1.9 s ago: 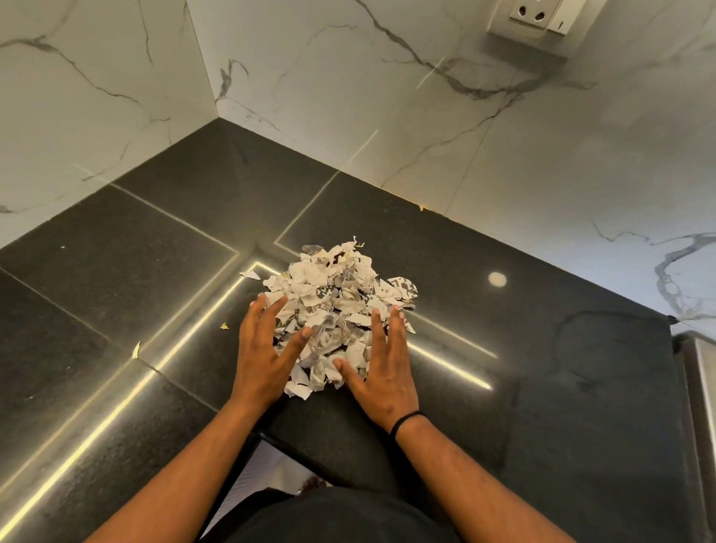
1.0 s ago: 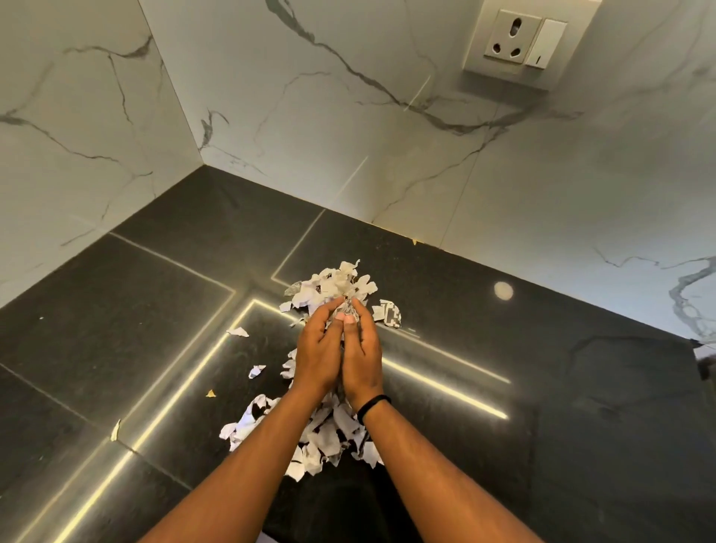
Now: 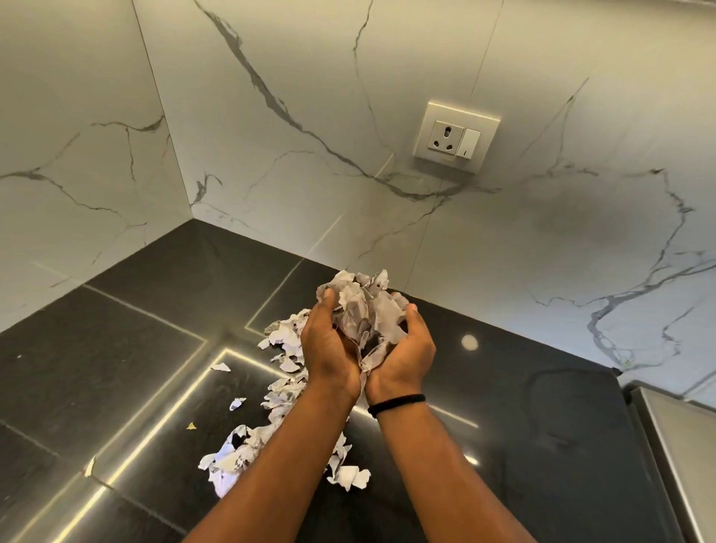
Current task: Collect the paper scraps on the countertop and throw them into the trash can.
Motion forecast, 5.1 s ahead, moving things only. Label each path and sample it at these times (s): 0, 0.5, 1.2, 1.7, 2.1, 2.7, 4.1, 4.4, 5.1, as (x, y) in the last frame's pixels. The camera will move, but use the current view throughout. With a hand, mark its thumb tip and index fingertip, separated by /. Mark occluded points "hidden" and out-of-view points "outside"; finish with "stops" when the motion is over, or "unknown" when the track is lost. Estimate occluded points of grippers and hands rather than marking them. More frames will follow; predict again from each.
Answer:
bunch of torn paper scraps: (365, 313) (412, 320) (286, 494) hidden hidden hidden outside stops
left hand: (332, 292)/(350, 289) (378, 301)/(405, 294) (212, 487)/(233, 434) unknown
right hand: (404, 305)/(387, 294) (456, 313)/(427, 297) (322, 405)/(273, 395) unknown

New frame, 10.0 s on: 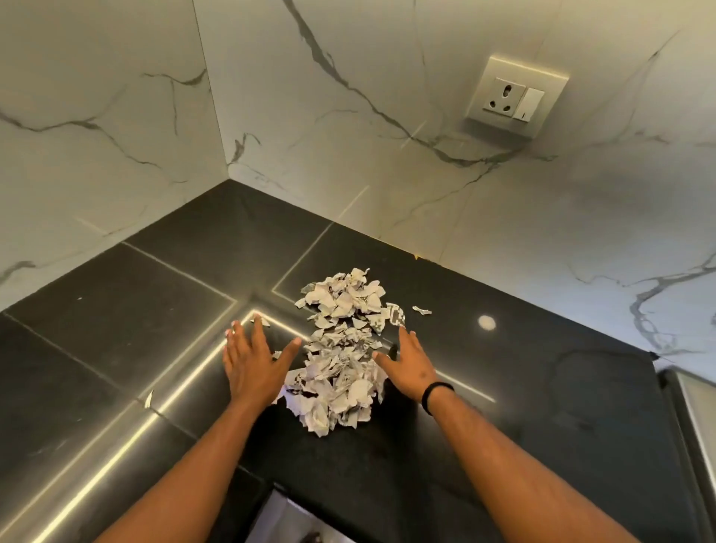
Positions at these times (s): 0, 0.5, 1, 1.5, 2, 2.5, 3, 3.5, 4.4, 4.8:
bunch of torn paper scraps: (341, 353) (342, 353) (341, 356) (340, 373) (348, 374) (344, 383) (345, 378) (341, 373) (375, 297) (398, 290)
left hand: (296, 337)/(255, 316) (311, 323)/(289, 290) (312, 314)/(304, 293) (311, 313)/(305, 294) (314, 315)/(306, 293) (307, 312)/(299, 291) (310, 314)/(306, 297) (318, 313)/(313, 294) (356, 269)/(371, 268) (364, 259)/(393, 258)
right hand: (371, 353)/(399, 326) (395, 314)/(422, 298) (342, 284)/(359, 262) (325, 323)/(329, 298) (336, 284)/(352, 266) (311, 311)/(311, 304) (348, 299)/(361, 288) (379, 324)/(395, 310) (396, 279)/(391, 267) (432, 274)/(420, 260)

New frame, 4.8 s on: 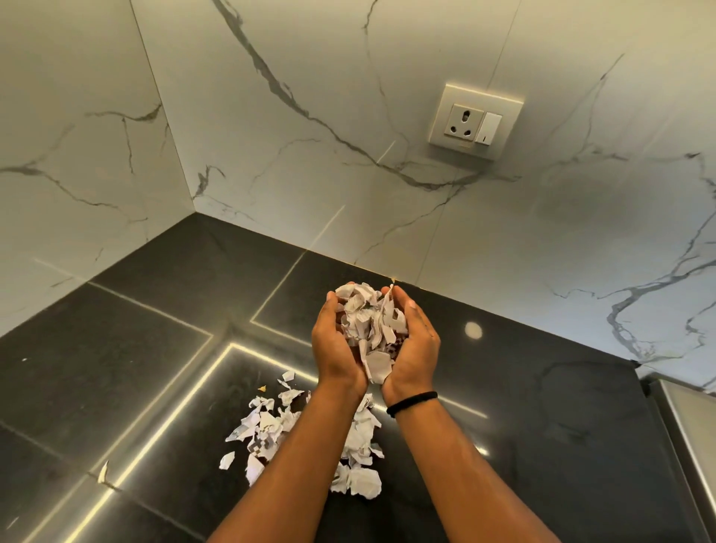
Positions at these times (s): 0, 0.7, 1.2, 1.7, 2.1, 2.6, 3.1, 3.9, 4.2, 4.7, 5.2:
bunch of torn paper scraps: (373, 325) (397, 424) outside hidden hidden outside outside hidden hidden hidden hidden
left hand: (334, 296)/(365, 292) (342, 421)/(377, 375) unknown
right hand: (406, 306)/(393, 292) (435, 380)/(398, 357) outside unknown

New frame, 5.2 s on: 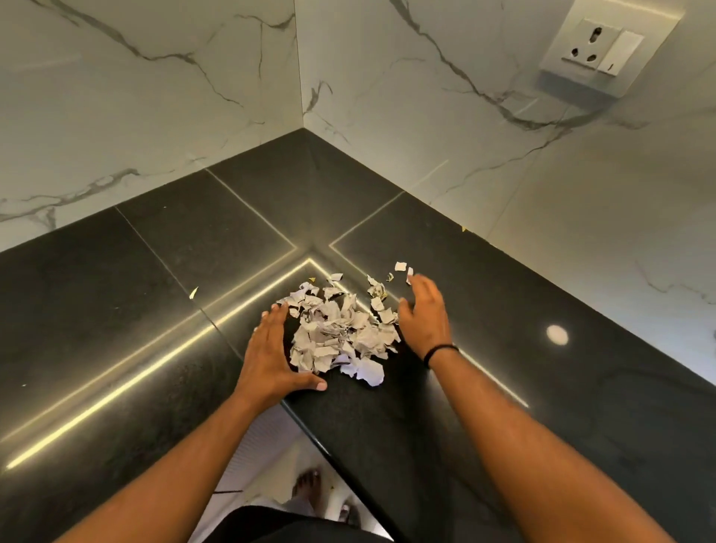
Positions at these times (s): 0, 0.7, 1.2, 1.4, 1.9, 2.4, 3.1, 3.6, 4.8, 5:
bunch of torn paper scraps: (340, 330) (342, 323) (350, 312) (356, 297) (396, 241) (400, 241) (42, 361) outside outside outside
left hand: (327, 383)/(283, 304) (322, 298)/(314, 270) (344, 292)/(351, 288) (346, 274)/(356, 275) (361, 213)/(381, 219) (355, 213)/(382, 205) outside outside outside outside
right hand: (405, 300)/(409, 279) (357, 319)/(391, 293) (335, 325)/(351, 291) (351, 304)/(357, 284) (398, 236)/(401, 226) (412, 234)/(412, 218) (26, 360)/(35, 330) outside outside outside

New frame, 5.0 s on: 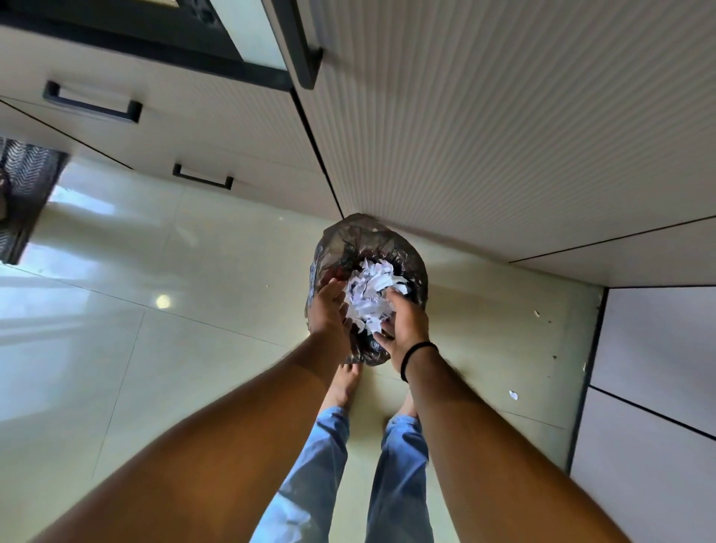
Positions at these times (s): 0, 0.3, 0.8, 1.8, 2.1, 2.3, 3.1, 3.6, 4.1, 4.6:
left hand: (343, 282)/(345, 282) (349, 288)/(361, 286) unknown
right hand: (385, 291)/(384, 292) (399, 304)/(394, 308) unknown

